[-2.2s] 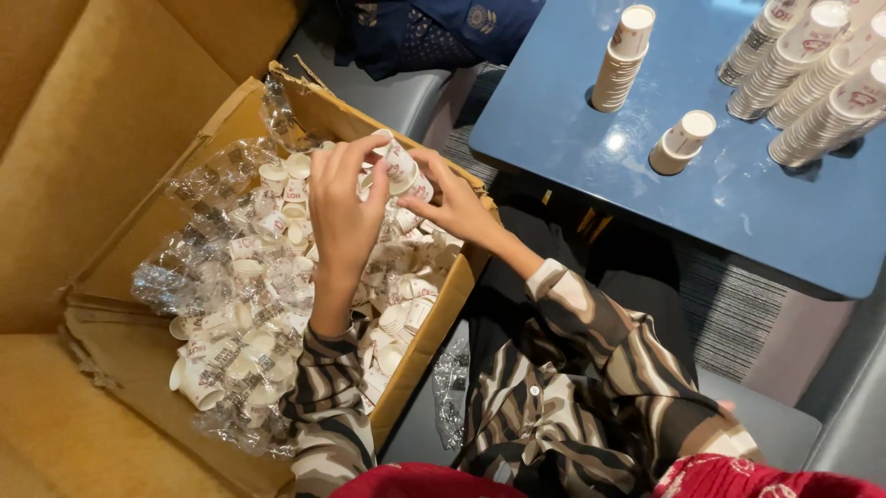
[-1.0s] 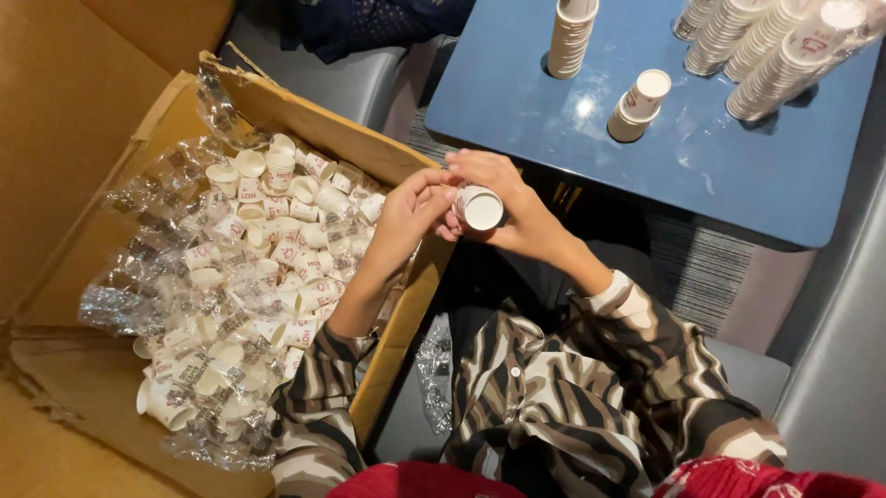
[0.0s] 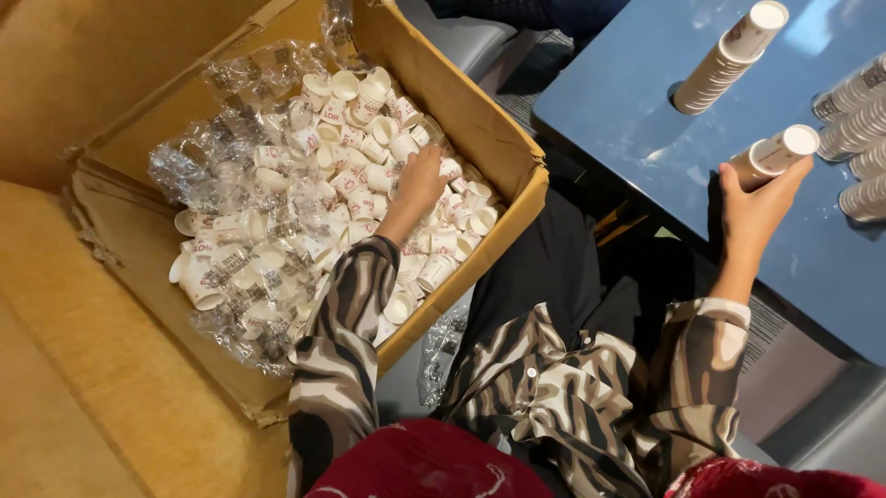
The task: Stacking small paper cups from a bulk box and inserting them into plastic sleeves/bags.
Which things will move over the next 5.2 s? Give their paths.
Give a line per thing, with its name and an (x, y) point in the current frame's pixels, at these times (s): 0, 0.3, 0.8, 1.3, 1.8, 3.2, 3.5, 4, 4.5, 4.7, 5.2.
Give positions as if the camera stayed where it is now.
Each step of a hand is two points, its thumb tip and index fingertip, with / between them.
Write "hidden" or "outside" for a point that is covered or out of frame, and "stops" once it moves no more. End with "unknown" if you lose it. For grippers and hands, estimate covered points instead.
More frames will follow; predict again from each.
small white paper cup: hidden hidden (446, 142) (469, 145) (492, 137) (869, 136) (837, 143) (836, 144) (836, 144) (836, 144) hidden
small white paper cup: hidden hidden hidden hidden hidden (492, 205) (489, 199) (478, 138) (587, 167) (605, 176) (872, 129)
left hand: (446, 174)/(443, 156) (452, 178)/(442, 156) (452, 154)/(449, 133) (448, 125)/(446, 118) (453, 106)/(452, 90) (483, 224)/(483, 203) (481, 217)/(480, 202) (482, 148)/(463, 147) (555, 178)/(559, 128) (558, 186)/(572, 157) (549, 253)/(562, 219)
right hand: (723, 174)/(806, 146) (725, 204)/(768, 186) (450, 165)/(465, 131) (450, 172)/(470, 140) (468, 152)/(488, 125) (805, 140)/(877, 113) (765, 148)/(830, 134) (795, 157)/(859, 138) (548, 211)/(581, 159) (563, 199)/(585, 157) (825, 149)/(868, 130)

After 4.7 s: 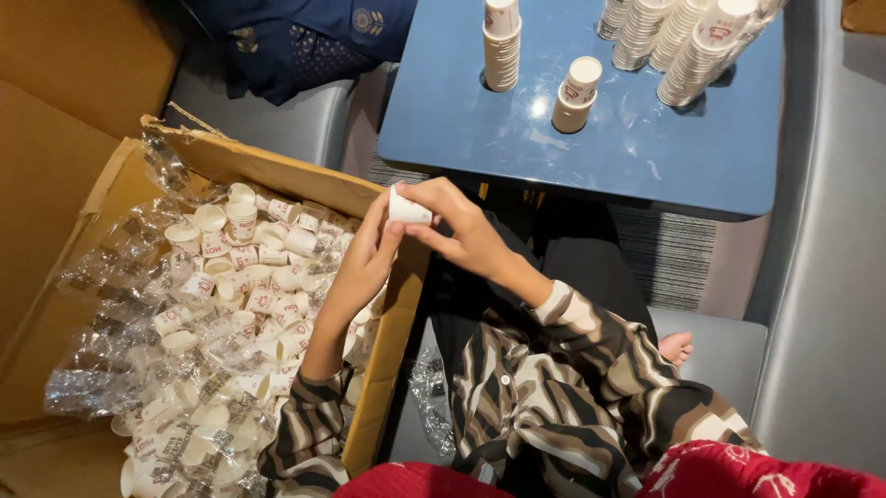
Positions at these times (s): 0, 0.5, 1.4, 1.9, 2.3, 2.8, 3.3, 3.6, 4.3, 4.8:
short stack of paper cups: (573, 107) (573, 107) (560, 119) (545, 103) (545, 103) (545, 103) (546, 104) (536, 106) stops
small white paper cup: (410, 208) (575, 70) (535, 91) (535, 91) hidden hidden hidden hidden hidden hidden
small white paper cup: hidden hidden hidden (395, 221) (576, 64) (579, 70) (559, 70) stops
small white paper cup: hidden hidden hidden hidden hidden hidden hidden hidden (294, 201) (420, 196)
left hand: (400, 221)/(402, 188) (440, 272)/(435, 237) (342, 259)/(344, 257) (368, 218)/(373, 196) (426, 244)/(401, 189) (434, 248)/(426, 206) (300, 203)/(286, 187) (351, 232)/(339, 214) (298, 210)/(290, 210) (391, 219)/(399, 203)
right hand: (412, 230)/(404, 187) (599, 72)/(617, 43) (564, 118)/(599, 70) (428, 221)/(411, 181) (549, 81)/(600, 21) (565, 79)/(572, 20) (549, 113)/(596, 53) (546, 125)/(585, 62) (541, 137)/(548, 110) (416, 202)/(423, 159)

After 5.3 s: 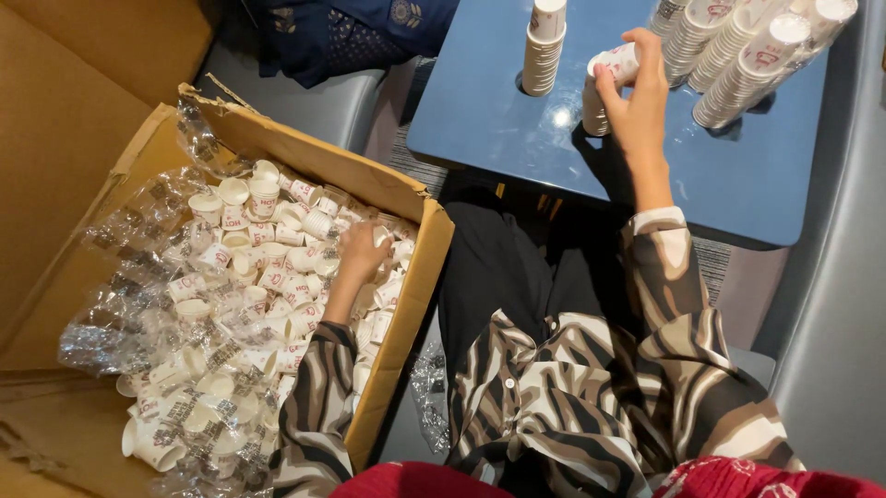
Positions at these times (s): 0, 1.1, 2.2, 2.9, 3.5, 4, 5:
short stack of paper cups: (597, 108) (597, 108) (597, 108) (597, 108) (597, 108) (597, 108) (548, 82)
small white paper cup: (381, 238) (384, 226) (642, 48) (627, 62) (627, 62) (627, 62) hidden
small white paper cup: hidden hidden (352, 211) (348, 167) (521, 115) (602, 62) (557, 246)
left hand: (390, 241)/(379, 219) (393, 233)/(380, 211) (365, 215)/(352, 194) (357, 182)/(338, 161) (464, 233)/(424, 172) (461, 238)/(453, 186) (469, 244)/(470, 192)
right hand: (600, 69)/(625, 37) (602, 73)/(619, 42) (615, 46)/(656, 11) (652, 60)/(670, 42) (506, 139)/(539, 77) (623, 83)/(627, 58) (518, 99)/(547, 70)

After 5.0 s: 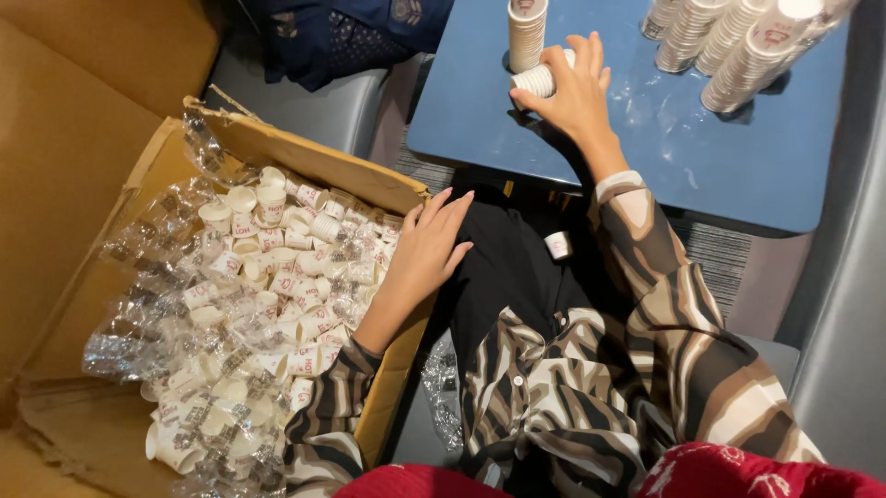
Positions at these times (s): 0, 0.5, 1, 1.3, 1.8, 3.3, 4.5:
short stack of paper cups: (541, 79) (580, 106) (604, 60) (590, 76) (576, 95) stops
small white paper cup: hidden hidden hidden hidden hidden (597, 40) (600, 66)
left hand: (469, 246)/(468, 193) (467, 245)/(466, 197) (466, 246)/(466, 203) (461, 241)/(462, 202) (325, 211)/(329, 204) (488, 240)/(490, 214) (380, 238)/(384, 232)
right hand: (515, 96)/(543, 65) (555, 106)/(571, 66) (579, 75)/(622, 11) (566, 90)/(626, 27) (561, 126)/(591, 67) (570, 49)/(599, 18) (560, 99)/(589, 68)

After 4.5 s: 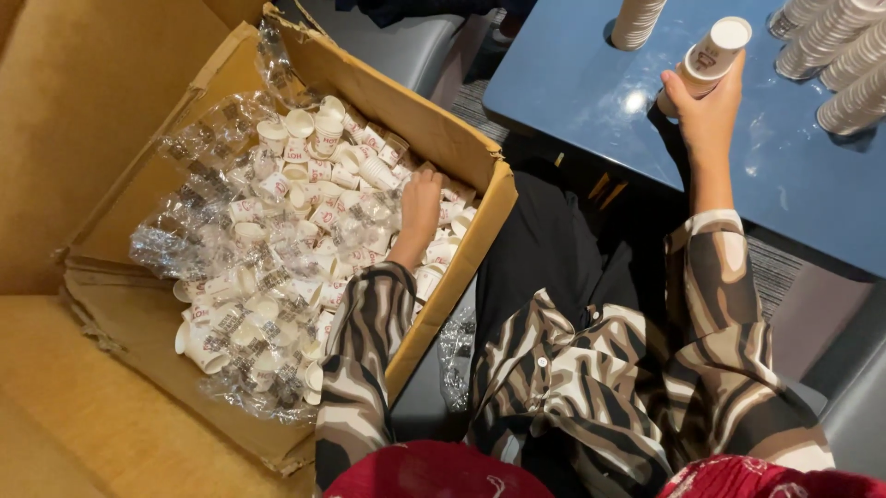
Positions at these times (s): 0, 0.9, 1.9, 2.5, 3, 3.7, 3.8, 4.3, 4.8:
short stack of paper cups: (692, 79) (704, 84) (692, 68) (709, 69) (688, 70) (690, 73) stops
small white paper cup: hidden (360, 109) (733, 26) (722, 34) (722, 34) (722, 34) (722, 34) (722, 34) hidden
small white paper cup: hidden hidden hidden hidden hidden (400, 74) (480, 99) outside (732, 36)
left hand: (432, 190)/(438, 185) (368, 121)/(359, 120) (517, 169)/(527, 146) (420, 119)/(424, 110) (397, 167)/(399, 167) (404, 96)/(401, 95) (465, 122)/(469, 119) (543, 241)/(550, 207) (511, 170)/(521, 154)
right hand: (664, 79)/(707, 50) (676, 88)/(738, 53) (693, 28)/outside (680, 62)/(730, 38) (665, 75)/(717, 32) (585, 150)/(622, 109) (539, 164)/(580, 106) (753, 9)/outside (660, 85)/(720, 45)

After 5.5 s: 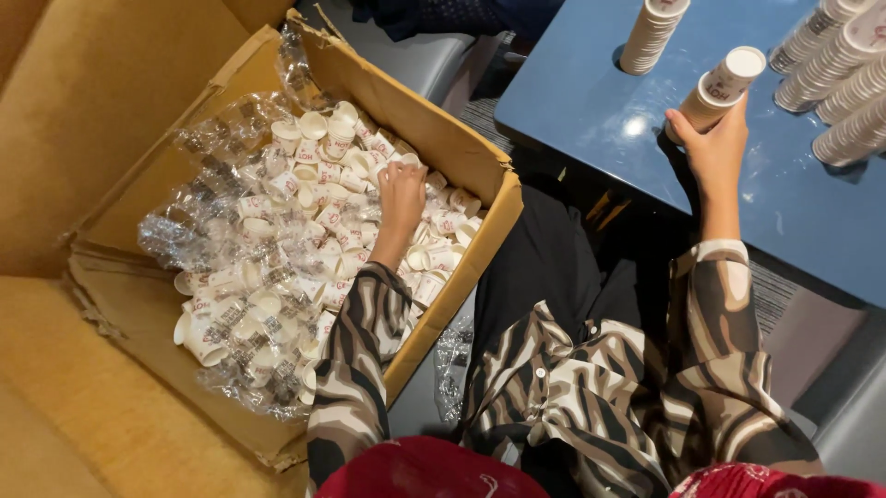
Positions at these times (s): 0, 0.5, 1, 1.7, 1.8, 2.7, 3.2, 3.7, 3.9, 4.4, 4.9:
short stack of paper cups: (703, 107) (721, 88) (721, 88) (703, 95) (700, 95) (710, 103) (708, 105) (708, 104) (708, 108) (708, 104) (699, 104)
small white paper cup: hidden (563, 152) (643, 113) (737, 67) stops
left hand: (420, 180)/(422, 168) (523, 154)/(527, 120) (523, 170)/(551, 170) (507, 167)/(524, 168) (463, 142)/(473, 140) (405, 219)/(409, 206) (422, 227)/(425, 220) (428, 225)/(431, 212) (429, 218)/(436, 207) (421, 218)/(425, 214) (406, 186)/(414, 175)
right hand: (667, 116)/(723, 82) (584, 190)/(638, 140) unknown

